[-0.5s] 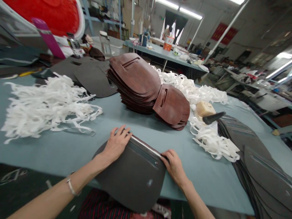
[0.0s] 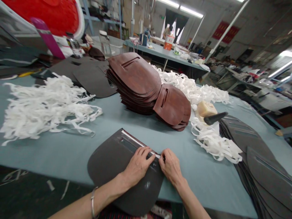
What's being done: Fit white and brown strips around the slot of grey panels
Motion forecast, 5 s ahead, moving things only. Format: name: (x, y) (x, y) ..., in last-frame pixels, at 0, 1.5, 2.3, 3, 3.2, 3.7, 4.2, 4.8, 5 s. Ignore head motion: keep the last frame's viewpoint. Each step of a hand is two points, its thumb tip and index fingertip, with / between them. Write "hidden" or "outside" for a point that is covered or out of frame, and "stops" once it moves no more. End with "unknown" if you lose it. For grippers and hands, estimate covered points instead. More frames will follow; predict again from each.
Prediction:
grey slotted panel with brown leather face: (125, 170) (127, 157) (135, 168) stops
narrow white strip: hidden (75, 110) (104, 124) (126, 125) (121, 128) (130, 136) (132, 135) (141, 143) (138, 151)
left hand: (148, 160)/(155, 155) (87, 119)/(90, 113) (99, 133)/(108, 129) (90, 122)/(90, 111) (108, 125)/(112, 117) (129, 132)/(132, 137) (114, 124)/(116, 130) (116, 126)/(119, 118) (132, 145)/(131, 150)
right hand: (162, 155)/(161, 157) (148, 148)/(147, 148) (104, 124)/(107, 127) (131, 124)/(133, 127) (126, 128)/(128, 130) (132, 134)/(137, 140) (152, 138)/(152, 145) (145, 143)/(147, 150) (144, 154)/(146, 162)

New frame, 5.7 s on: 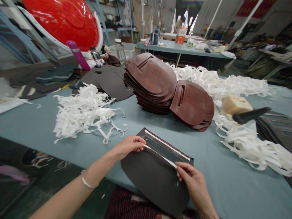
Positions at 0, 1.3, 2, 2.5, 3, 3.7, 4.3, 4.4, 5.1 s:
grey slotted panel with brown leather face: (155, 173) (155, 173) (155, 173) (155, 173) (155, 170) (152, 165) (149, 166) (149, 166) (152, 167)
narrow white strip: (161, 156) (164, 153) (164, 153) (161, 152) (158, 149) (161, 155) (157, 152) (157, 152) (160, 151)
left hand: (145, 145)/(146, 144) (144, 142)/(146, 141) (147, 155)/(156, 148) (161, 164)/(171, 158) (141, 138)/(140, 129) (139, 141)/(143, 133) (141, 142)/(147, 139) (141, 143)/(148, 139) (164, 154)/(170, 148)
right hand: (178, 167)/(176, 165) (184, 166)/(184, 172) (186, 169)/(185, 171) (181, 168)/(176, 167) (166, 156)/(164, 152) (152, 140)/(147, 138) (176, 174)/(169, 165) (177, 175)/(170, 165) (181, 154)/(177, 152)

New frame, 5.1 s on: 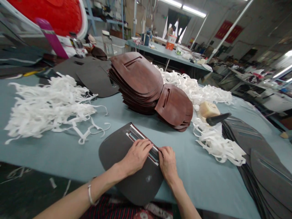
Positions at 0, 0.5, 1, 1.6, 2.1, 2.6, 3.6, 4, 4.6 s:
grey slotted panel with brown leather face: (132, 164) (130, 161) (138, 154) (133, 145) stops
narrow white strip: (142, 149) (142, 148) (155, 156) (140, 145) stops
narrow white strip: hidden hidden (96, 129) (103, 134) (155, 142) (139, 156) (136, 150) (137, 150) (139, 150)
left hand: (146, 152)/(152, 146) (152, 156)/(157, 147) (129, 152)/(127, 140) (98, 137)/(104, 134) (119, 150)/(121, 139) (136, 156)/(139, 154) (114, 144)/(116, 146) (115, 144)/(115, 146) (118, 146)/(121, 145)

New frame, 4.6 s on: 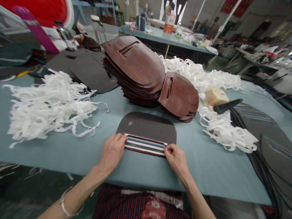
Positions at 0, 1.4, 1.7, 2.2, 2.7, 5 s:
grey slotted panel: hidden hidden hidden hidden (284, 165) outside
narrow white strip: (145, 145) (136, 140) (138, 143) (134, 142) (143, 145) hidden
left hand: (124, 142)/(126, 141) (126, 144)/(125, 135) (125, 144)/(124, 134) (126, 143)/(126, 132) (128, 143)/(128, 134) unknown
right hand: (167, 150)/(166, 153) (151, 143)/(150, 145) (136, 135)/(131, 136) (146, 148)/(140, 145) (166, 156)/(163, 156) (291, 190)/(288, 186)

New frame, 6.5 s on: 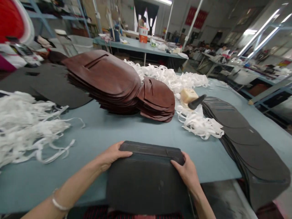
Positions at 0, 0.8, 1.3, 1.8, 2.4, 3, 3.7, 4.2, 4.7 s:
grey slotted panel: (148, 178) (153, 177) (137, 186) (132, 183) (134, 179) (125, 179) (129, 176) (140, 166) (146, 156)
right hand: (174, 160)/(178, 152) (178, 178)/(170, 168) (178, 191)/(164, 189) (168, 173)/(163, 170) (162, 167)/(159, 156) (165, 148)/(169, 141) (161, 153)/(164, 147) (164, 154)/(164, 148) (193, 133)/(189, 133)

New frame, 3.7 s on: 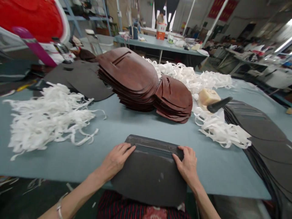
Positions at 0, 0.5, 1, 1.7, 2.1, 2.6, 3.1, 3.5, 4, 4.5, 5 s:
grey slotted panel: (151, 172) (155, 166) (151, 170) stops
wide white strip: hidden hidden hidden (204, 130) (198, 137) (206, 131) (172, 133) (163, 155) (153, 147) (154, 143) (153, 142)
left hand: (125, 153)/(135, 147) (126, 159)/(136, 151) (145, 149)/(149, 147) (204, 137)/(203, 137) (185, 131)/(180, 136) (211, 130)/(209, 132) (169, 135)/(168, 139) (151, 150)/(150, 154) (132, 142)/(131, 145) (131, 138)/(130, 140) (133, 137)/(130, 141)
right hand: (176, 154)/(179, 148) (179, 156)/(179, 149) (213, 139)/(207, 137) (209, 137)/(209, 130) (209, 138)/(212, 129) (211, 137)/(212, 130) (218, 131)/(217, 126) (178, 158)/(176, 161) (175, 150)/(175, 153) (177, 146)/(177, 151) (180, 147)/(179, 150)

